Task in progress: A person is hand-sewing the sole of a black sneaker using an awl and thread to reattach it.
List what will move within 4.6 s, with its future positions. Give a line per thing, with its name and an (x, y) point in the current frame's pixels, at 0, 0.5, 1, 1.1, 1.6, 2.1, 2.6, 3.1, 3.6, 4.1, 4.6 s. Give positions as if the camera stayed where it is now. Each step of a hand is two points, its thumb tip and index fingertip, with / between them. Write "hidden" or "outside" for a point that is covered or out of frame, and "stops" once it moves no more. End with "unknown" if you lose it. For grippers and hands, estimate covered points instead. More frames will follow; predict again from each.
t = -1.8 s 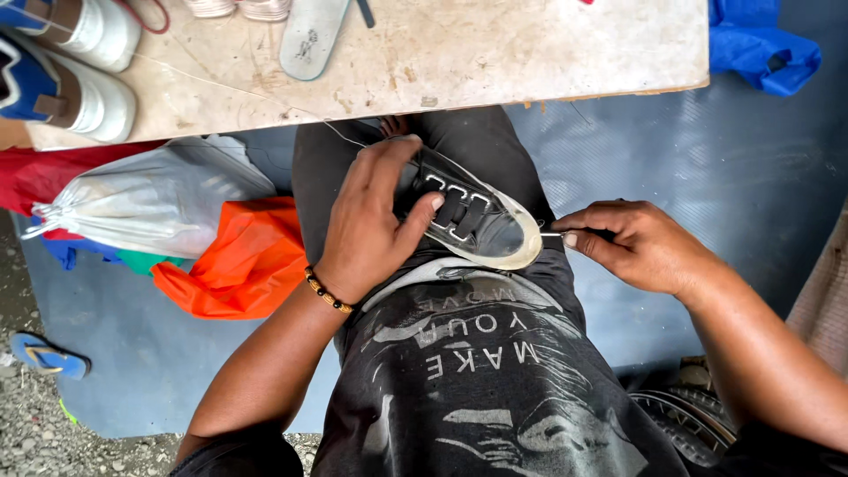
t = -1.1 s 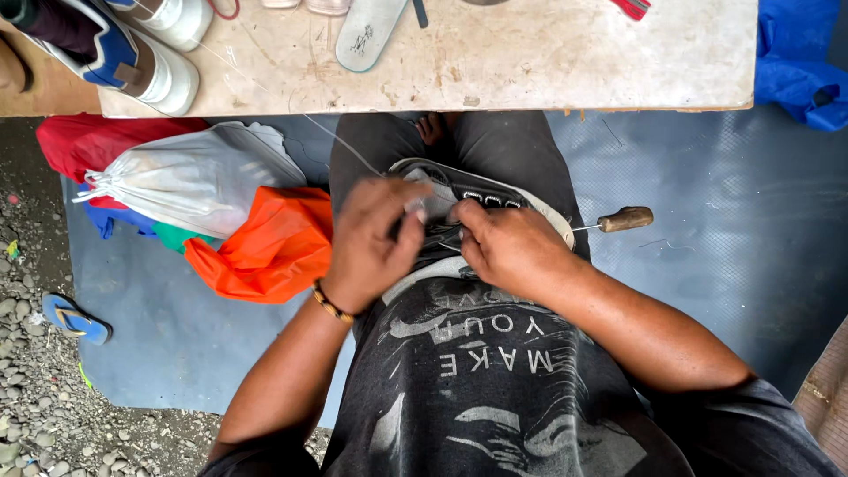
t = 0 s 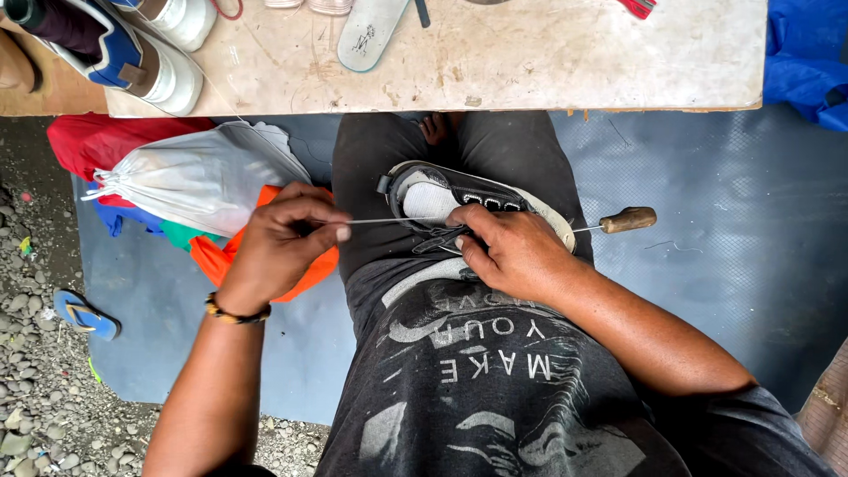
black sneaker with white sole: (477, 207) (477, 208) (478, 218) (481, 221) (480, 243) (479, 243) (482, 240) (482, 241) (485, 232) (486, 214) (492, 211)
wooden-handled awl: (620, 220) (620, 220) (620, 220) (620, 220) (632, 251) (605, 261) (612, 254) (602, 253) (597, 254) (614, 233) (620, 239)
white sewing thread: (371, 221) (362, 170) (348, 168) (353, 169) (349, 168) (352, 168) (356, 163) (356, 165) (361, 152) (377, 138) (375, 142)
left hand: (347, 230)/(348, 218) (434, 224)/(441, 237) (439, 248)/(430, 246) (439, 258)/(434, 247) (435, 244)/(433, 249) (455, 246)/(454, 249) (467, 249)/(466, 253) (473, 255)/(474, 260) (473, 247)/(477, 254) (463, 222)/(469, 234) (465, 203)/(482, 194)
right hand: (463, 238)/(448, 220) (460, 240)/(443, 239) (449, 261)/(433, 256) (454, 262)/(442, 259) (616, 266)/(589, 253) (590, 270)/(591, 266) (583, 263)/(577, 264) (591, 263)/(593, 258) (589, 266)/(592, 270) (570, 246)/(631, 252) (586, 238)/(615, 252)

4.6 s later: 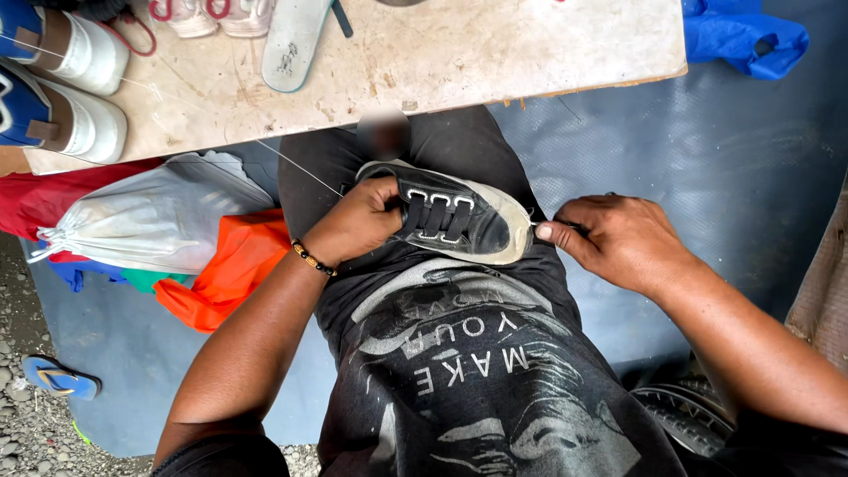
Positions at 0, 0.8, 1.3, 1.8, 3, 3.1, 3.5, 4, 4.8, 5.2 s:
black sneaker with white sole: (444, 213) (442, 210) (434, 210) (434, 207) (429, 203) (429, 202) (422, 195) (422, 194) (420, 199) (449, 218)
wooden-handled awl: (564, 228) (562, 230) (538, 232) (549, 238) (553, 230) (553, 227) (553, 237) (553, 241) (545, 236) (547, 223)
white sewing thread: (302, 170) (298, 161) (330, 189) (292, 196) (321, 207) (321, 204) stops
left hand: (416, 210)/(431, 198) (390, 197)/(398, 194) (297, 179)/(294, 162) (372, 205)/(370, 176) (476, 240)/(485, 217) (489, 248)/(498, 221) (519, 254)/(523, 221) (517, 251)/(521, 224) (482, 213)/(488, 217) (467, 183)/(481, 155)
right hand: (536, 229)/(567, 237) (520, 253)/(534, 236) (496, 256)/(520, 246) (520, 240)/(515, 234) (541, 232)/(527, 227) (544, 232)/(533, 224) (545, 242)/(534, 234) (544, 245)/(531, 237) (531, 233)/(517, 227) (551, 226)/(548, 219)

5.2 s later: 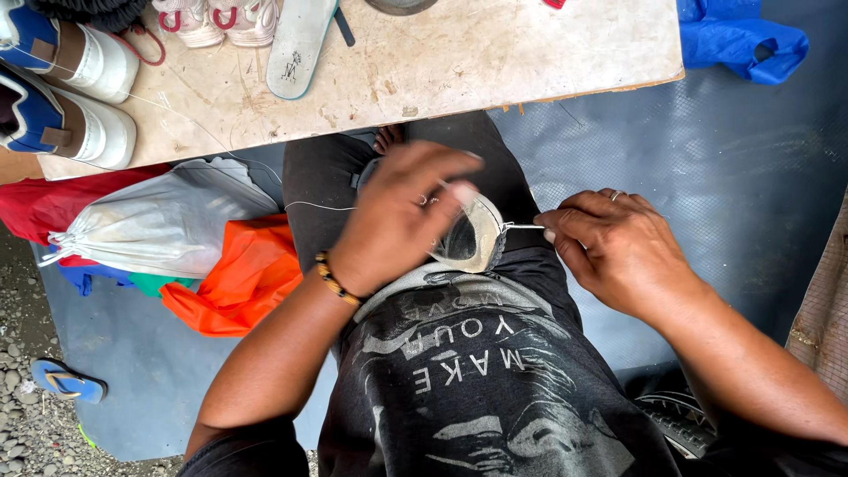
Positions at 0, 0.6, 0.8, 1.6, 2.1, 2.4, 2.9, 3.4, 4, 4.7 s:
black sneaker with white sole: (448, 223) (429, 215) (429, 215) (429, 215) (429, 215) (426, 216) (422, 214) (424, 213) (430, 215) (435, 218)
wooden-handled awl: (543, 228) (575, 228) (547, 232) (533, 233) (539, 226) (517, 238) (520, 247) (509, 248) (513, 243) (530, 237)
white sewing thread: (318, 205) (369, 223) (363, 226) (358, 212) (358, 210) (361, 216) (357, 215) (361, 215) (350, 216) (318, 215)
left hand: (464, 188)/(478, 161) (366, 234)/(354, 238) (331, 220)/(324, 246) (348, 221)/(331, 238) (347, 222)/(334, 228) (348, 219)/(339, 222) (353, 226)/(344, 227) (356, 223)/(343, 231) (334, 220)/(311, 237) (348, 211)/(332, 190)
right hand: (549, 231)/(546, 224) (551, 242)/(542, 208) (516, 228)/(508, 217) (504, 233)/(509, 242) (504, 240)/(509, 225) (491, 238)/(506, 247) (483, 248)/(498, 260) (472, 260)/(506, 262) (488, 242)/(520, 255) (496, 256)/(490, 212)

